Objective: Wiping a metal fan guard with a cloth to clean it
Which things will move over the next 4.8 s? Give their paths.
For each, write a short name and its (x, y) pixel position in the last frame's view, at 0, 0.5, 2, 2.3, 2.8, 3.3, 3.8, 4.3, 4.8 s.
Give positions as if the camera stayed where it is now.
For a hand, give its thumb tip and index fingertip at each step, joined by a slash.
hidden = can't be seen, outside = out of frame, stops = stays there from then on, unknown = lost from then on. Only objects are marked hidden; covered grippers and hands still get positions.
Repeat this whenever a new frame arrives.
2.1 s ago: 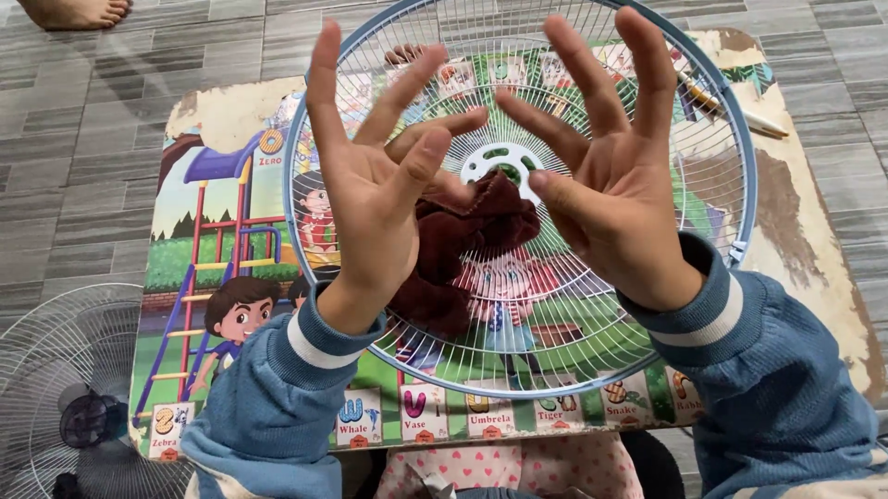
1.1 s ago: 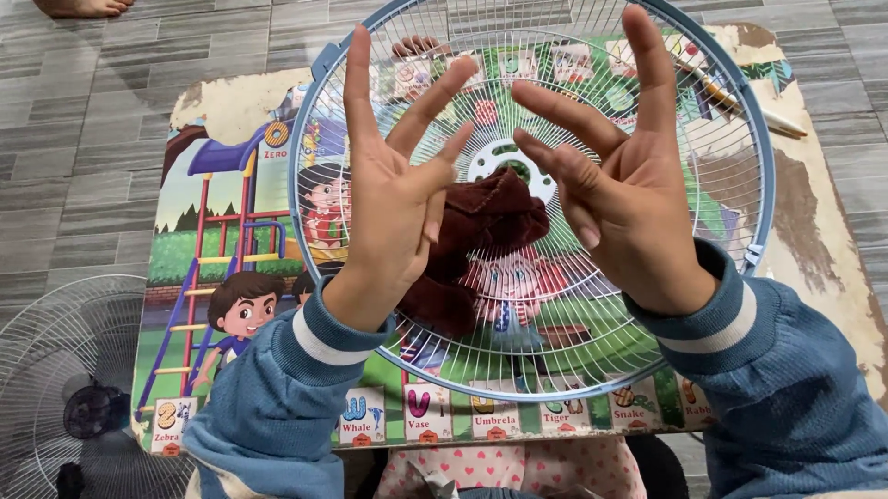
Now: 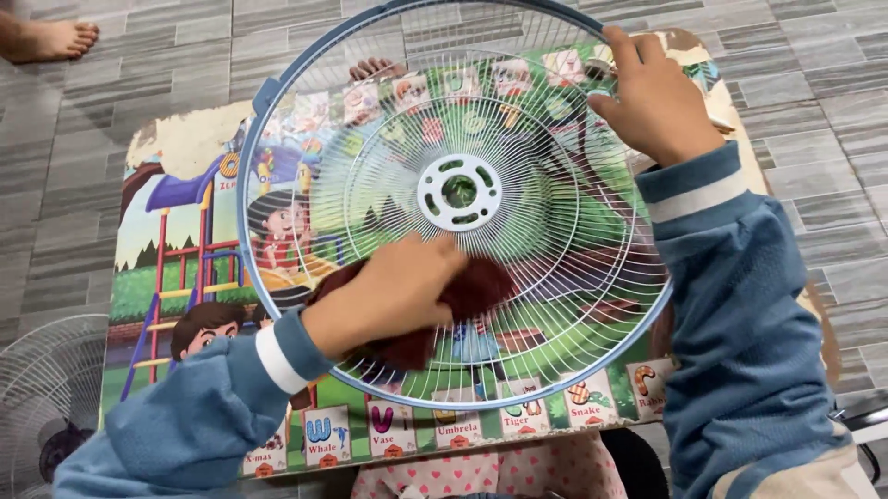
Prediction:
blue-rimmed wire fan guard: (459, 193) (455, 197) (454, 211) (455, 210) (447, 208) (449, 213) (443, 212) (443, 214) (444, 223)
maroon cloth: (423, 305) (391, 323) (387, 319) (404, 366) (341, 251) (378, 330) (352, 303) (340, 307) (374, 342)
left hand: (442, 318)/(453, 268) (396, 338)/(430, 306) (469, 341)/(468, 301) (444, 417)/(452, 379) (435, 254)/(439, 206) (450, 406)/(441, 371) (424, 311)/(427, 292) (422, 342)/(417, 328) (443, 449)/(437, 409)
right hand: (599, 96)/(610, 26) (644, 97)/(608, 44) (642, 99)/(596, 52) (640, 97)/(597, 55) (629, 95)/(596, 54) (627, 98)/(593, 58) (623, 108)/(591, 56) (613, 113)/(588, 52) (612, 115)/(582, 54)

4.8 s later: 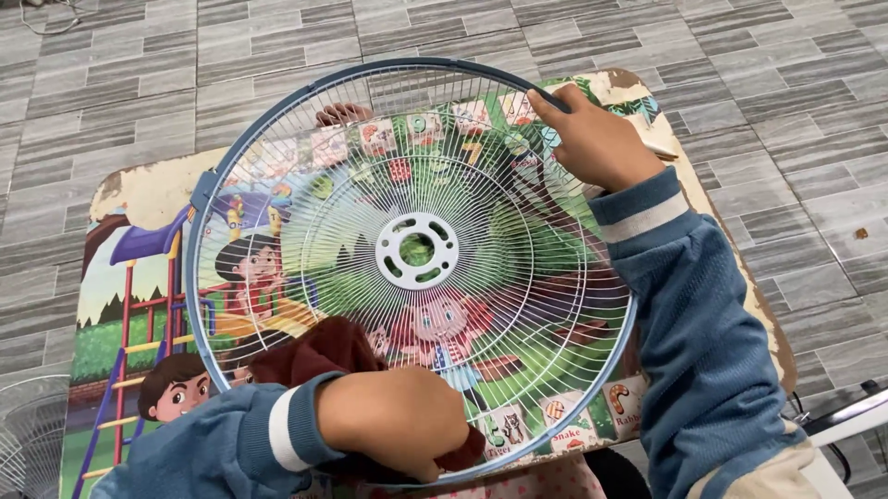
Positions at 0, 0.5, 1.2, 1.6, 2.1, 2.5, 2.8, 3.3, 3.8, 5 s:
maroon cloth: (350, 374) (327, 303) (380, 367) (338, 313) (419, 407) (373, 312) (420, 390) (371, 296) (436, 421) (405, 321)
left hand: (424, 478)/(417, 438) (404, 278)/(393, 251) (435, 313)/(445, 297) (433, 288)/(423, 280) (481, 407)/(478, 385) (471, 300)/(461, 291) (508, 420)/(494, 396) (455, 267)/(441, 259) (515, 417)/(503, 417) (419, 292)/(411, 260)
right hand: (565, 146)/(533, 92) (555, 131)/(542, 96) (565, 128)/(531, 94) (564, 125)/(542, 82) (568, 125)/(545, 83) (569, 125)/(547, 82) (569, 128)/(547, 86) (580, 126)/(548, 88) (548, 135)/(556, 138) unknown

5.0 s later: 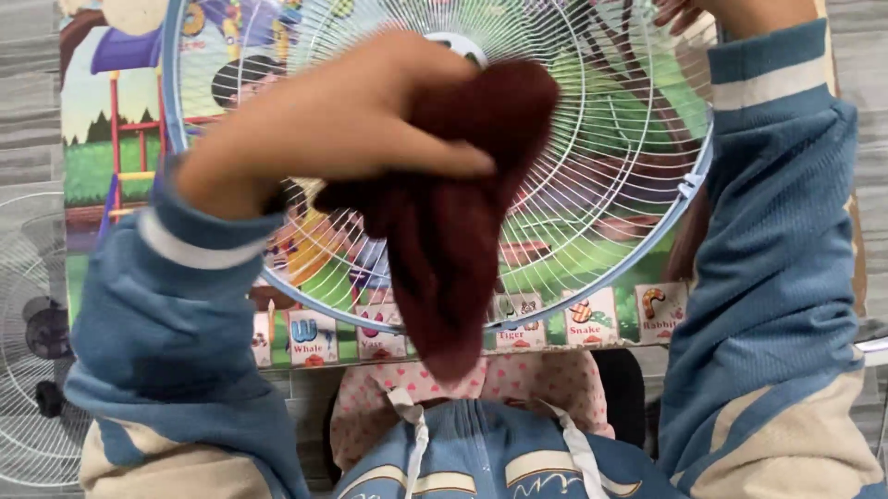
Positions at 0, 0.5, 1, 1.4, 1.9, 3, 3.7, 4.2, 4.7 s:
blue-rimmed wire fan guard: hidden (441, 88) (437, 98) (434, 107) (442, 99) (446, 110) (457, 72) (449, 67) (451, 90)
maroon cloth: (447, 201) (235, 134) (386, 125) (473, 246) (378, 219) (450, 249) (384, 199) (369, 105) (444, 272)
left hand: (469, 166)/(463, 122) (310, 29)/(285, 81) (508, 108)/(483, 70) (600, 347)/(553, 267) (401, 353)/(452, 303) (571, 316)/(551, 300) (402, 330)/(437, 275) (463, 136)/(464, 88) (559, 299)/(527, 299)

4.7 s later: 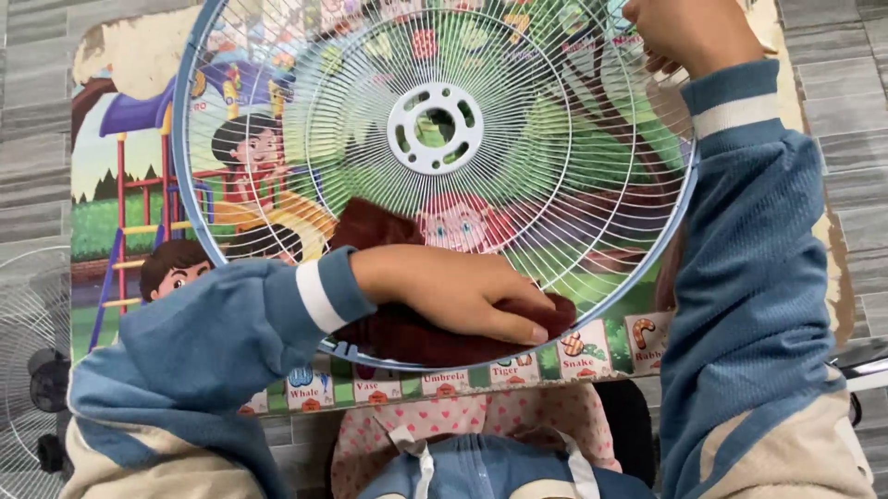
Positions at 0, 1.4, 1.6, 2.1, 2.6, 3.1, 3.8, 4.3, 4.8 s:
blue-rimmed wire fan guard: (436, 128) (447, 104) (444, 113) (442, 123) (468, 113) (441, 119) (449, 134) (441, 108) (455, 133)
maroon cloth: (423, 308) (379, 134) (408, 159) (497, 263) (402, 241) (332, 141) (460, 316) (377, 149) (515, 290)
left hand: (535, 333)/(506, 333) (456, 89)/(433, 85) (490, 140)/(473, 135) (625, 350)/(604, 277) (441, 352)/(491, 325) (453, 141)/(443, 109) (559, 318)/(557, 324) (478, 113)/(461, 108) (590, 372)/(608, 297)
right hand: (632, 5)/(642, 33) (645, 14)/(662, 48) (646, 18)/(652, 39) (643, 7)/(660, 49) outside/(669, 0) outside (674, 14)/outside outside/(649, 12) (661, 5)/(658, 6)

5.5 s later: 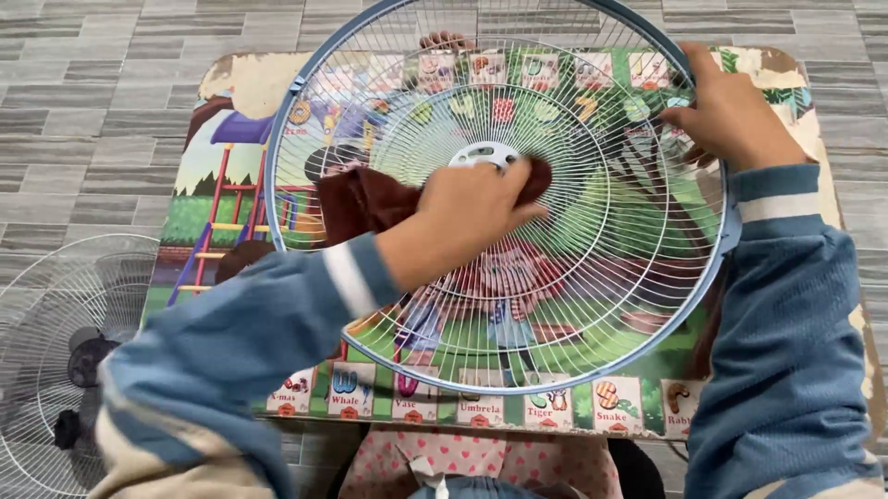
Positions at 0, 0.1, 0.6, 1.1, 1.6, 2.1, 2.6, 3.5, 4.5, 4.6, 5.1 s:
blue-rimmed wire fan guard: (490, 177) (490, 177) (500, 194) (519, 182) (465, 190) (465, 190) (468, 183) (481, 185) (476, 226) stops
maroon cloth: (405, 201) (409, 193) (478, 319) (492, 329) (533, 315) (679, 181) (563, 202) (548, 188) (521, 229) (518, 273) (513, 341)
left hand: (548, 207)/(506, 170) (538, 185)/(496, 173) (615, 388)/(588, 364) (517, 415)/(596, 405) (616, 358)/(564, 283) (487, 395)/(520, 372) (499, 392)/(434, 319) (484, 403)/(445, 344) (481, 389)/(405, 334) (479, 383)/(406, 329) (478, 393)/(395, 331)
right hand: (672, 119)/(682, 48) (677, 112)/(685, 48) (682, 125)/(696, 70) (714, 135)/(735, 107) (536, 460)/(502, 314) (675, 150)/(617, 112) (511, 214)/(490, 163) (487, 243)/(465, 184) (497, 265)/(458, 197) (480, 312)/(426, 254) (490, 343)/(432, 329)

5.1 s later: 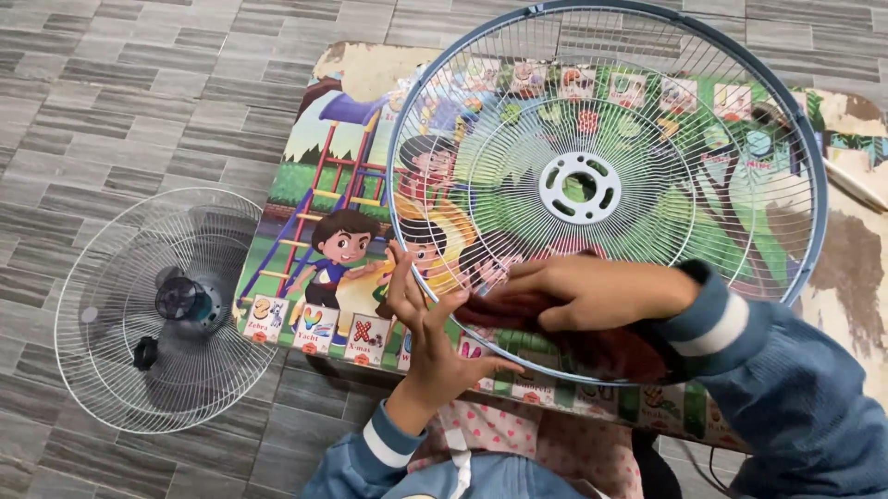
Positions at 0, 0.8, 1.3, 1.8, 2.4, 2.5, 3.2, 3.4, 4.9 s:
blue-rimmed wire fan guard: (583, 189) (586, 180) (579, 178) (566, 162) (601, 148) (610, 145) (637, 128) (638, 131) (626, 150)
maroon cloth: (569, 322) (595, 281) (592, 277) (593, 274) (601, 275) (604, 274) (603, 232) (574, 274) (582, 307)
left hand: (530, 366)/(464, 294) (528, 355)/(457, 292) (528, 357)/(456, 294) (521, 350)/(450, 290) (524, 348)/(457, 289) (527, 351)/(456, 290) (526, 350)/(448, 288) (522, 347)/(446, 287) (547, 372)/(477, 321)
right hand: (547, 321)/(490, 303) (586, 286)/(536, 262) (584, 289)/(536, 264) (588, 289)/(535, 257) (590, 288)/(539, 257) (592, 290)/(540, 259) (562, 241)/(542, 201) (533, 299)/(509, 255) (555, 360)/(498, 302)

